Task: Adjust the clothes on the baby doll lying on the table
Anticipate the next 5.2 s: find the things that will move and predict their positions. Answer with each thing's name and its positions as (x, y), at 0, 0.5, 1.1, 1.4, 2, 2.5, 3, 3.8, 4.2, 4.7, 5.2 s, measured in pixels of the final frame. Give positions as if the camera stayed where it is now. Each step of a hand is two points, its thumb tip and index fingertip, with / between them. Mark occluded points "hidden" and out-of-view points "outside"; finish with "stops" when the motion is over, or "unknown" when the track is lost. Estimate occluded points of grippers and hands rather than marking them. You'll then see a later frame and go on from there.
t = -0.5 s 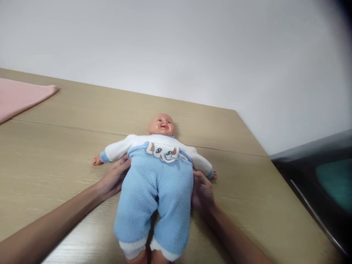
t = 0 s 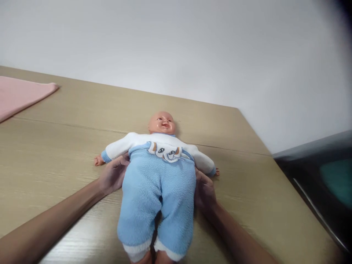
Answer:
baby doll in white top and blue overalls: (162, 169) (162, 172) (160, 170) (159, 171) (154, 166) (154, 170) (156, 169) (157, 165) stops
left hand: (131, 163)/(135, 156) (133, 161)/(135, 160) (126, 150)/(131, 153) (126, 157)/(128, 158) (126, 166)/(129, 165) (116, 154)/(119, 152) (126, 138)/(126, 142) unknown

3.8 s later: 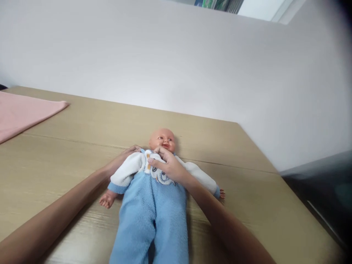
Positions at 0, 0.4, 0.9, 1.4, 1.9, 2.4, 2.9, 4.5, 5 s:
right hand: (144, 160)/(154, 158) (144, 161)/(154, 158) (146, 159)/(155, 158) (165, 157)/(170, 164) (201, 189)/(201, 173) (213, 182)/(220, 172) (187, 180)/(194, 178) unknown

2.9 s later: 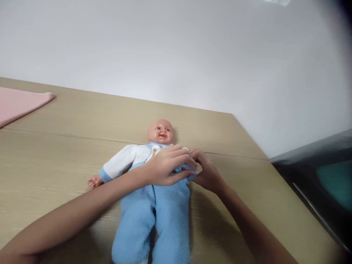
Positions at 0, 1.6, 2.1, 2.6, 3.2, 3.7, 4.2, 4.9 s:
left hand: (194, 172)/(193, 171) (178, 152)/(175, 150) (170, 151)/(173, 149) (169, 149)/(173, 150) (180, 157)/(180, 152) (188, 180)/(180, 174) (195, 183)/(193, 179) (196, 175)/(201, 156)

